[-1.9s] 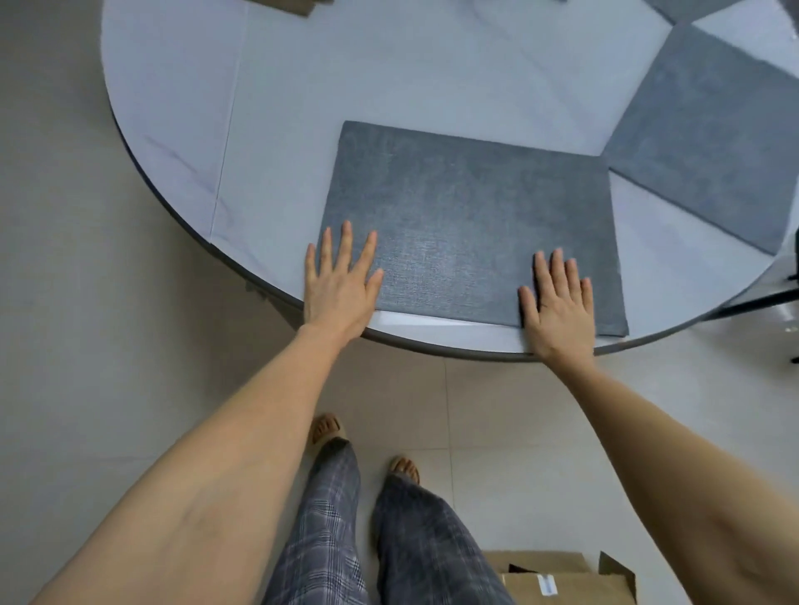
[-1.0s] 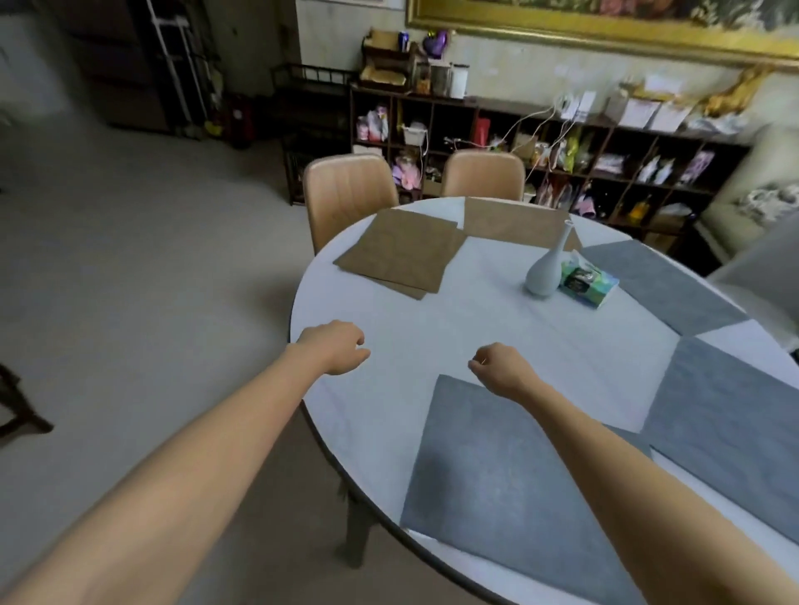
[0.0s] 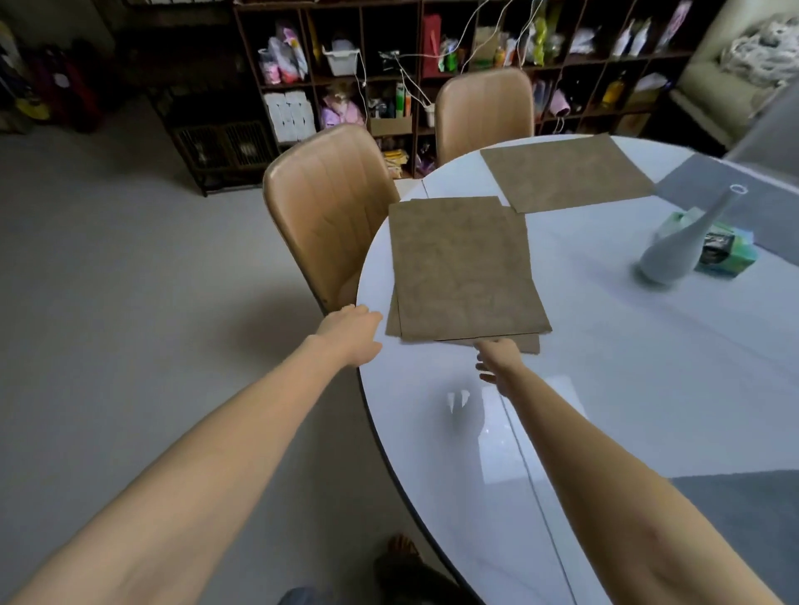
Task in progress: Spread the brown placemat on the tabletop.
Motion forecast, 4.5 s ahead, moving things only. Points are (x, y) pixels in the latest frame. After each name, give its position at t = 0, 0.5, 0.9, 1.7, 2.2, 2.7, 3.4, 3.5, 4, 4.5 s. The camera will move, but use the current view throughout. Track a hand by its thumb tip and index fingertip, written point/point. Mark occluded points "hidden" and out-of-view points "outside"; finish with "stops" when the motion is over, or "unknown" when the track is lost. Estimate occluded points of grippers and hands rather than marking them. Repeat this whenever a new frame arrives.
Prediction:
brown placemat: (462, 264) (462, 264) (457, 259) (480, 332) (500, 403) (495, 410) (489, 413) stops
left hand: (378, 339)/(375, 319) (384, 335)/(408, 314) (381, 332)/(409, 320) (453, 347)/(479, 367) (458, 455)/(485, 477) (457, 481)/(482, 489) (471, 551)/(505, 466) stops
right hand: (475, 347)/(475, 352) (446, 326)/(443, 325) (446, 318)/(447, 322) (556, 431)/(548, 418) (577, 559)/(572, 571) (555, 567)/(554, 585) (553, 571)/(558, 586) (554, 572)/(560, 592) (552, 573)/(555, 596) (552, 575)/(553, 599)

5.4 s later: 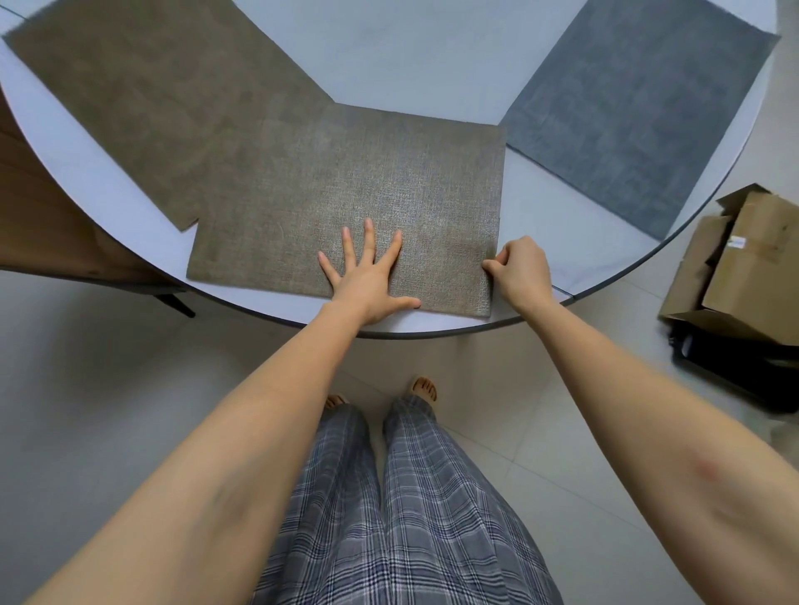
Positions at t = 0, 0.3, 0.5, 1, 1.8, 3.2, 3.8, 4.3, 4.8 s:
brown placemat: (169, 94) (169, 94) (169, 94) (169, 94) (169, 94) (115, 4) outside outside outside
left hand: (423, 302)/(400, 229) (396, 277)/(394, 227) (397, 276)/(392, 228) (407, 175)/(392, 140) (353, 153)/(352, 139) outside outside (129, 2)/(137, 18) (204, 41)/(214, 62)
right hand: (487, 262)/(499, 273) (412, 239)/(430, 203) (422, 265)/(437, 226) (430, 173)/(443, 138) (424, 144)/(441, 117) (162, 72)/outside outside outside (260, 35)/(272, 9)

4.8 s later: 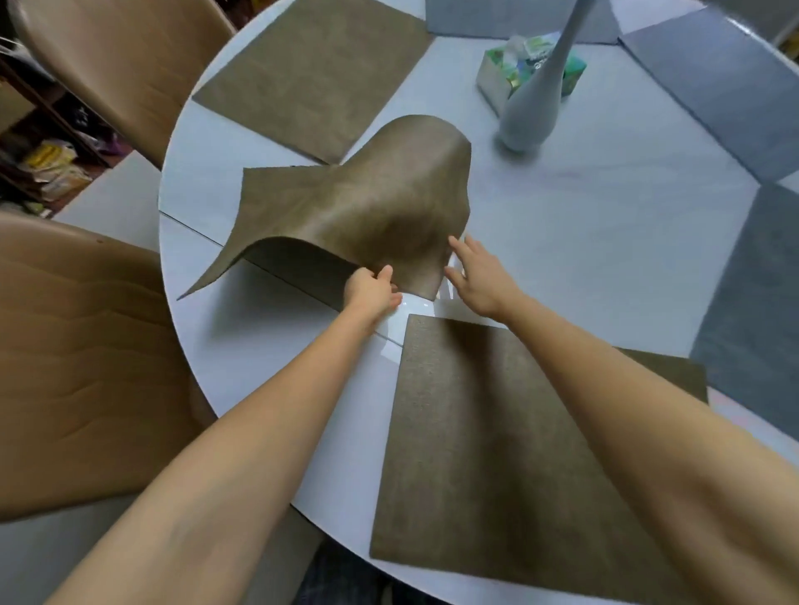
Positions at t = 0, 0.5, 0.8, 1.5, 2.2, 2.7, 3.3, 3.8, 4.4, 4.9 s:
brown placemat: (356, 206) (370, 230) (340, 230) (340, 230) (340, 230) (340, 230) (340, 230) (336, 221) (331, 196) (307, 250)
left hand: (387, 268)/(390, 284) (398, 277)/(397, 298) (429, 352)/(416, 314) (447, 370)/(443, 328) (491, 422)/(482, 377) (411, 522)/(410, 469) (343, 439)/(332, 394) (308, 278)/(300, 291) (263, 259)/(247, 247) (240, 234)/(240, 226)
right hand: (448, 268)/(454, 237) (478, 363)/(526, 342) (463, 369)/(501, 340) (491, 376)/(504, 337) (560, 432)/(574, 392) (534, 517)/(567, 478) (486, 440)/(500, 417) (456, 260)/(478, 266) (458, 227)/(449, 214) (371, 369)/(370, 366)

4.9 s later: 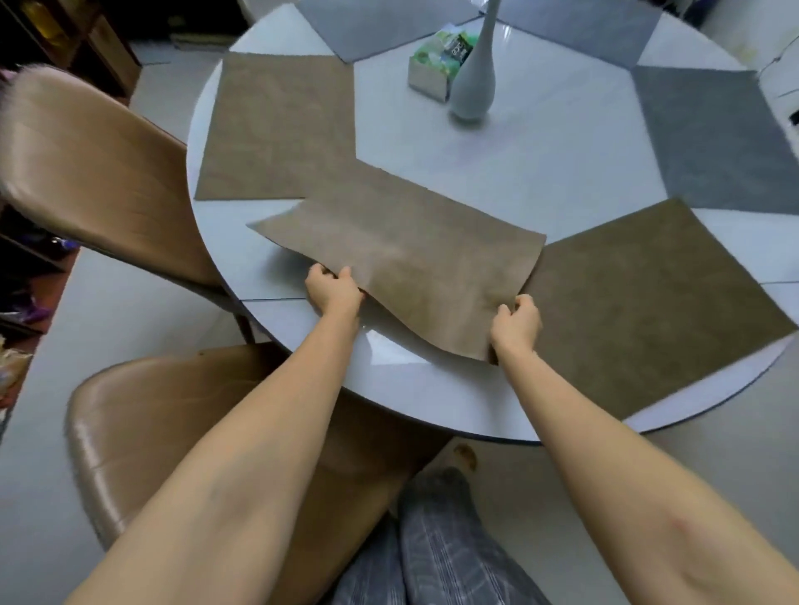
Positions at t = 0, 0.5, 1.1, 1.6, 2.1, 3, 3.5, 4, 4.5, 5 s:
brown placemat: (406, 256) (385, 277) (372, 285) (372, 285) (371, 284) (372, 277) (369, 280) (379, 283) stops
left hand: (345, 273)/(342, 267) (304, 307)/(312, 317) (303, 318)/(292, 328) (306, 323)/(291, 328) (305, 322)/(287, 324) (357, 320)/(343, 287) (355, 315)/(343, 292) (407, 273)/(396, 244) (326, 233)/(301, 215) (320, 243)/(293, 223)
right hand: (509, 310)/(504, 309) (480, 350)/(479, 360) (465, 360)/(468, 375) (465, 354)/(468, 372) (464, 355)/(469, 370) (377, 321)/(396, 287) (454, 369)/(472, 332) (447, 274)/(458, 244) (370, 247)/(364, 215) (323, 193)/(332, 167)

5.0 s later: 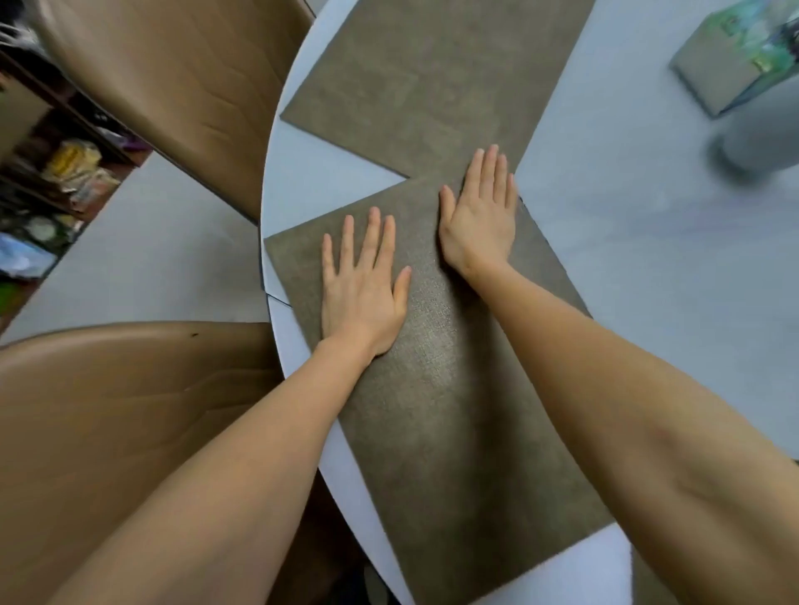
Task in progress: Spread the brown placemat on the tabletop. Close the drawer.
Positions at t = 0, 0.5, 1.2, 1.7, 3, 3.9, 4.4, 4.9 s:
left hand: (405, 265)/(384, 216) (335, 251)/(308, 208) (397, 368)/(387, 311) (394, 565)/(395, 501) outside outside outside outside
right hand: (448, 189)/(481, 154) (432, 291)/(461, 248) (440, 488)/(470, 429) (471, 569)/(489, 536) outside outside outside outside

